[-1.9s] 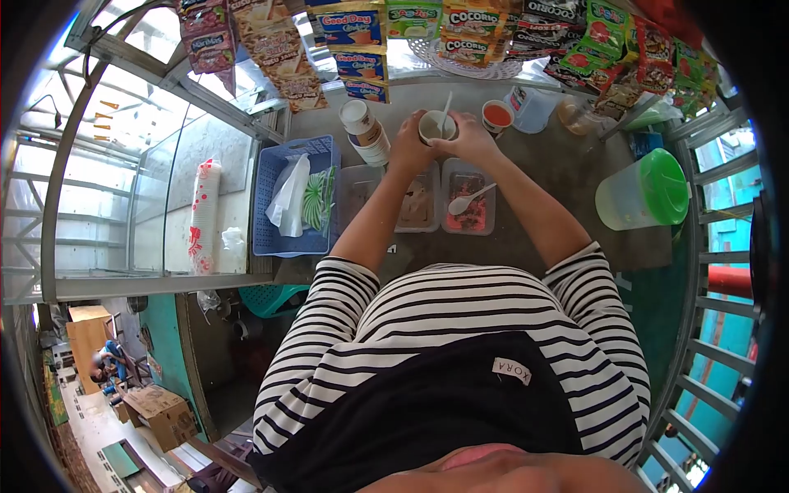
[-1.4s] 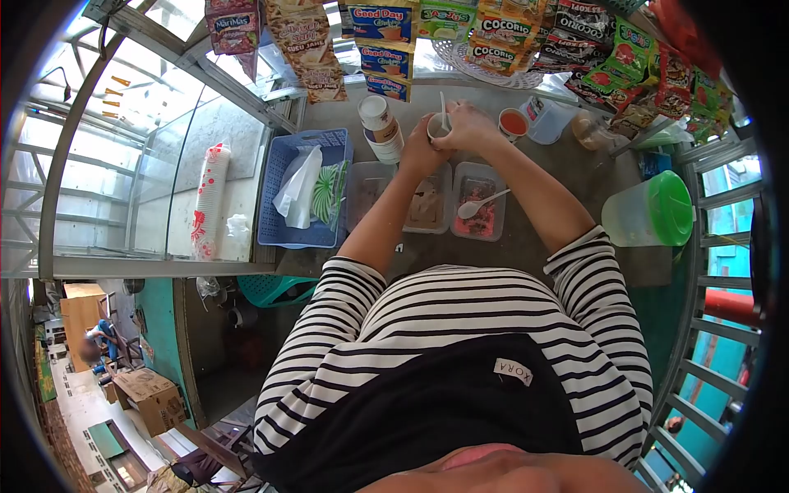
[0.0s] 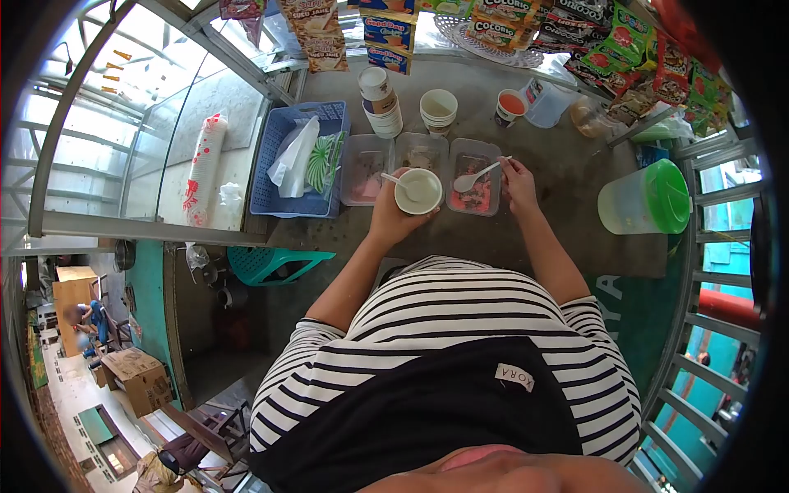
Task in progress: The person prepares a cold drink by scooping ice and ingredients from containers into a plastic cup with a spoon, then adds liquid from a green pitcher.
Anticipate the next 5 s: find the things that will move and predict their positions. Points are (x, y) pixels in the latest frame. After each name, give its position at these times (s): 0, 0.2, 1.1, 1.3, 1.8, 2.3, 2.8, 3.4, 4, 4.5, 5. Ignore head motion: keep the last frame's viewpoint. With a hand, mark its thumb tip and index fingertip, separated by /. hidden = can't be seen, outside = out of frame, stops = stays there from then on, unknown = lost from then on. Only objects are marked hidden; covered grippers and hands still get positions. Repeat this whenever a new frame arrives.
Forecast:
paper cup: (418, 192) (419, 199) (415, 185) (414, 183) (415, 180) (386, 170) (370, 173) (368, 175) (432, 177) (420, 184) (413, 177)
small white plastic spoon: (402, 186) (402, 210) (405, 201) (404, 199) (399, 197) (362, 164) (339, 167) (353, 148) (455, 153) (441, 180) (430, 185)
white plastic serving spoon: (475, 177) (475, 182) (483, 192) (487, 188) (484, 183) (481, 187) (479, 189) (483, 193) (470, 166) (483, 189) (479, 195)
left hand: (435, 209)/(410, 168) (428, 217)/(412, 177) (423, 203)/(405, 163) (425, 202)/(406, 163) (431, 194)/(405, 160) (407, 185)/(376, 154) (388, 186)/(367, 163) (383, 185)/(363, 164) (447, 198)/(431, 162) (437, 198)/(408, 161) (430, 193)/(401, 158)
right hand: (501, 159)/(497, 163) (501, 162)/(493, 166) (512, 182)/(503, 183) (522, 179)/(512, 180) (521, 175)/(511, 175) (513, 179)/(504, 179) (510, 179)/(501, 179) (516, 186)/(506, 186) (515, 170)/(502, 164) (512, 181)/(504, 182) (513, 187)/(504, 187)

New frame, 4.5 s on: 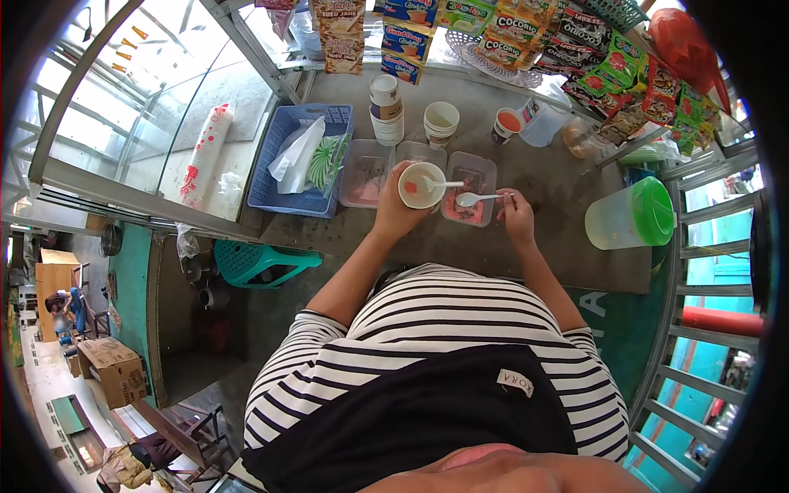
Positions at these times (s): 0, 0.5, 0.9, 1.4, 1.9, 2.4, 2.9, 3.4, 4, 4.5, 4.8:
paper cup: (422, 186) (415, 179) (429, 186) (428, 189) (425, 190) (429, 193) (430, 198) (465, 205) (554, 242) (551, 247) (548, 244)
small white plastic spoon: (441, 184) (430, 188) (446, 197) (447, 190) (446, 190) (450, 194) (451, 201) (486, 204) (568, 243) (562, 240) (556, 232)
white plastic serving spoon: (478, 198) (473, 205) (480, 165) (481, 191) (473, 207) (485, 166) (481, 190) stops
left hand: (436, 202)/(412, 163) (430, 196)/(405, 160) (438, 209)/(424, 169) (434, 210)/(420, 170) (436, 211)/(421, 170) (437, 215)/(423, 175) (436, 215)/(424, 173) (478, 225)/(462, 184) (561, 261)/(553, 227) (558, 261)/(549, 234) (559, 256)/(544, 231)
right hand: (506, 192)/(498, 193) (507, 199)/(497, 199) (530, 168)/(519, 164) (507, 187)/(500, 186) (502, 199)/(493, 200) (532, 172)/(520, 168) (505, 198)/(501, 189) (603, 236)/(606, 234) (661, 218)/(663, 208) (669, 212)/(657, 196) (660, 206)/(646, 188)

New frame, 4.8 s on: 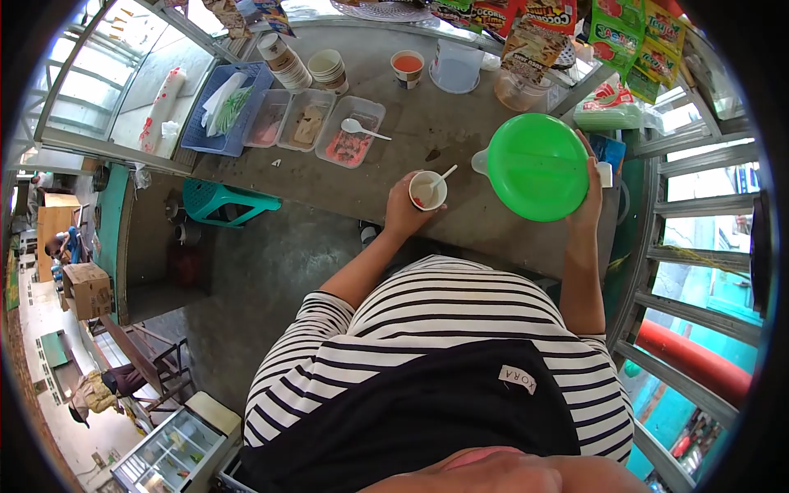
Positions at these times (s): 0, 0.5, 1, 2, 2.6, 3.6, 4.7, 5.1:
small white plastic spoon: (440, 179) (441, 185) (439, 187) (444, 180) (441, 179) (430, 180) (421, 183) (423, 193)
clear pitcher with green lid: (536, 168) (517, 171) (514, 174) (527, 171) (527, 171) (520, 171) stops
right hand: (591, 158)/(575, 135) (569, 154)/(555, 134) (564, 154)/(550, 132) (581, 156)/(565, 134) (581, 157)/(566, 135) (574, 152)/(557, 132) stops

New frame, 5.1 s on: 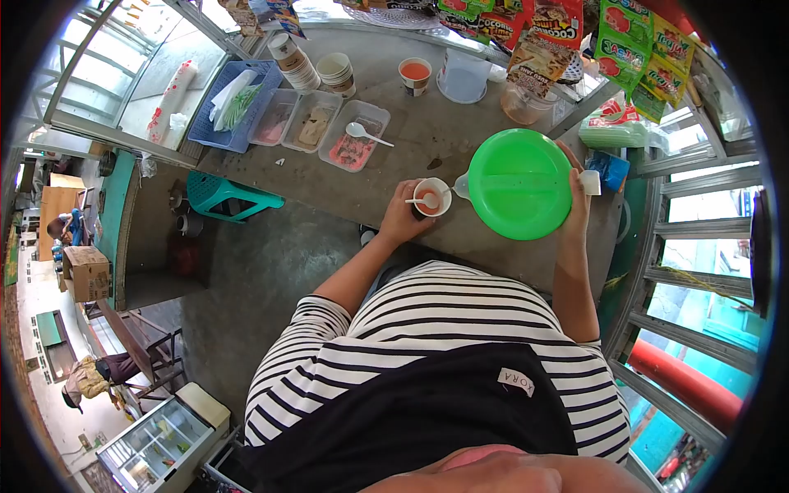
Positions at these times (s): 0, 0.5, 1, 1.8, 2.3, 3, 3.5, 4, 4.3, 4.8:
paper cup: (432, 198) (429, 197) (431, 197) (431, 199) (432, 197) (433, 197) (439, 196) (439, 199) (433, 198) (399, 182)
small white plastic spoon: (422, 201) (419, 199) (421, 202) (428, 210) (436, 208) (441, 208) (449, 207) (451, 209) (442, 208) (405, 196)
clear pitcher with green lid: (519, 184) (519, 181) (513, 184) (508, 188) (508, 188) (513, 184) (528, 180) (564, 180) stops
left hand: (433, 217)/(425, 182) (431, 218)/(422, 181) (434, 220)/(421, 180) (432, 218)/(424, 180) (433, 218)/(422, 181) (436, 218)/(422, 183) (441, 215)/(428, 186) (440, 216)/(430, 187) (440, 215)/(430, 181) (410, 204)/(403, 166)
right hand: (572, 169)/(558, 148) (572, 166)/(558, 145) (566, 167)/(551, 145) (558, 169)/(545, 147) (561, 170)/(549, 148) (565, 167)/(553, 146) (581, 165)/(567, 144) (620, 180)/(607, 160) (618, 189)/(604, 170) (430, 213)/(434, 196)

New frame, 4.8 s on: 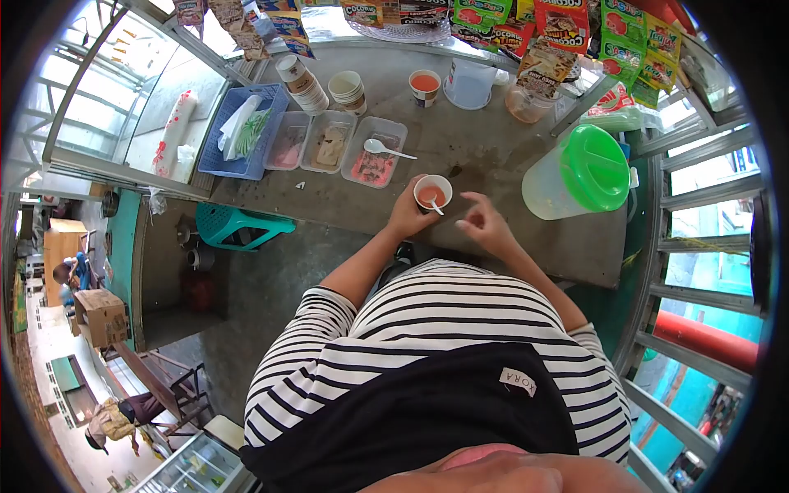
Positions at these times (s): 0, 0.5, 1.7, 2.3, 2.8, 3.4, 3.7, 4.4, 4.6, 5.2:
paper cup: (432, 194) (429, 195) (428, 196) (428, 196) (429, 194) (434, 195) (415, 200) (441, 205) (456, 203) (467, 162)
small white plastic spoon: (435, 206) (437, 196) (444, 194) (444, 194) (445, 194) (448, 195) (430, 198) (459, 208) (475, 208) (489, 160)
white paper tissue: (238, 124) (238, 124) (238, 113) (353, 101) (529, 199) (454, 178) (460, 193) (456, 182) stops
left hand: (440, 213)/(429, 177) (442, 212)/(435, 180) (235, 122)/(232, 118) (378, 148)/(373, 143) (422, 210)/(422, 174) (439, 214)/(434, 182) (423, 217)/(416, 190) (446, 226)/(443, 191) (458, 225)/(457, 188) (482, 187)/(470, 150)
right hand: (463, 219)/(464, 203) (441, 196)/(439, 192) (476, 209)/(481, 185) (456, 199)/(467, 173) (534, 208)/(540, 197) (462, 196)/(464, 183) (441, 218)/(447, 199) (489, 203)/(485, 197) (503, 201)/(489, 193) (495, 160)/(490, 157)

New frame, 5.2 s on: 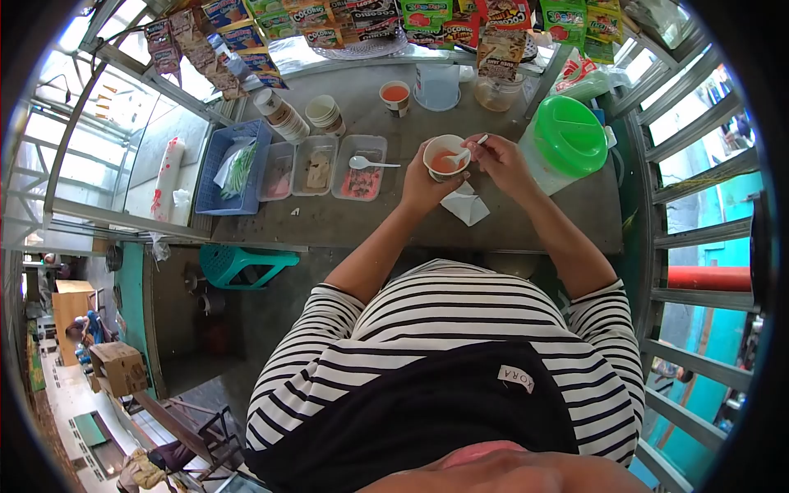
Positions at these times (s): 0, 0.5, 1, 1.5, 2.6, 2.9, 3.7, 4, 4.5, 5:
paper cup: (446, 158) (442, 193) (446, 195) (449, 196) (442, 196) stops
small white plastic spoon: (466, 150) (450, 187) (452, 188) (456, 194) (449, 195) (450, 191) stops
left hand: (464, 177)/(446, 144) (455, 210)/(443, 181) (452, 210)/(445, 182) (452, 216)/(441, 183) (455, 210)/(441, 185) stops
right hand: (471, 147)/(465, 146) (459, 193)/(452, 188) (458, 182)/(460, 181) (464, 192)/(463, 189) (459, 196)/(454, 191) (463, 188)/(460, 186) (463, 183)/(459, 182) (456, 192)/(453, 191) (463, 186)/(459, 183) (463, 181)/(461, 184)

